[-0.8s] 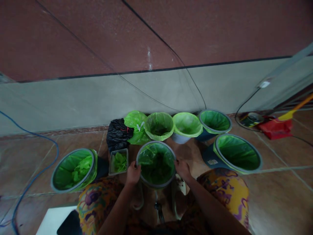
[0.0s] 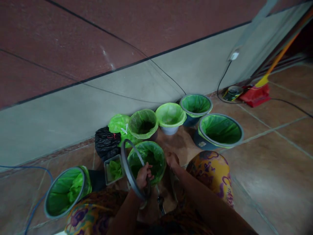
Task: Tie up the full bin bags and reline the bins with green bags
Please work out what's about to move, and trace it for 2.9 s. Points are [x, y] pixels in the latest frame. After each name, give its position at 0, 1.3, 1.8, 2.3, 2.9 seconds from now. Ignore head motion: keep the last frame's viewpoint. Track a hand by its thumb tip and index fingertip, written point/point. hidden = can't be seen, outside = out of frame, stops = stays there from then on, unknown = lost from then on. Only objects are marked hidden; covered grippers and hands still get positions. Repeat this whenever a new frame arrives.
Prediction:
grey bin rim ring: [134, 170] [165, 142] hidden hidden [150, 159]
left hand: [148, 162]/[151, 167] [160, 158]/[162, 156] unknown

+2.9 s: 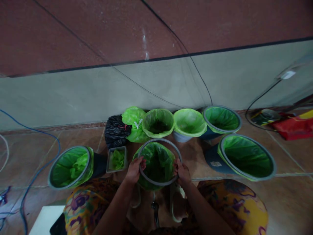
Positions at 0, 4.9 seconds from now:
grey bin rim ring: [159, 162] [174, 197]
dark plastic bin: [154, 167] [174, 195]
left hand: [141, 156]/[143, 158] [142, 189]/[145, 187]

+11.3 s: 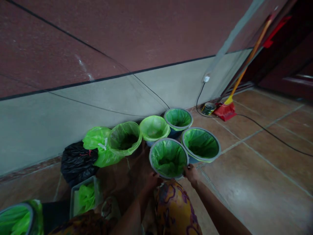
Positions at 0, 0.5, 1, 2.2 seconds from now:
left hand: [161, 173]/[161, 176] [157, 176]/[156, 180] [43, 208]/[50, 204] outside

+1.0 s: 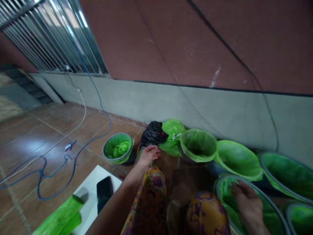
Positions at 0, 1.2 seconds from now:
dark blue plastic bin: [120, 150] [113, 143]
grey bin rim ring: [117, 147] [113, 140]
filled green drawstring bag: [119, 148] [113, 142]
left hand: [159, 149]/[158, 149] [103, 152]/[104, 152]
right hand: [231, 185]/[235, 183] [126, 150]/[126, 151]

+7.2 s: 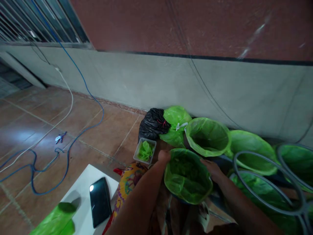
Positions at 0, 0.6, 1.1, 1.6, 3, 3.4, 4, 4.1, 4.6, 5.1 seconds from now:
filled green drawstring bag: [187, 176] [185, 172] [184, 172] [186, 172] [198, 181] [207, 188] [193, 179] [191, 179] [191, 178] [196, 181]
left hand: [171, 153]/[169, 155] [163, 148]/[165, 147] [163, 158]/[161, 158] unknown
right hand: [199, 160]/[199, 162] [205, 157]/[203, 155] [214, 174]/[212, 175] [222, 180]/[219, 175] [230, 144]/[223, 147] [201, 157]/[197, 154] [201, 161]/[199, 155] [200, 169]/[196, 165] [206, 171]/[200, 164] [201, 164]/[191, 158]

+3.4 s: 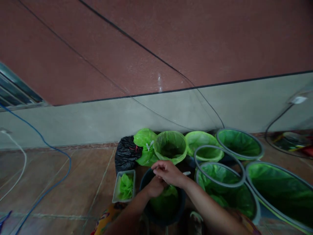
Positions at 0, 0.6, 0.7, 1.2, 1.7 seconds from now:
right hand: [154, 172]/[152, 171] [165, 174]/[164, 169] [167, 182]/[165, 180] [173, 182]/[168, 177] [165, 177]/[157, 175]

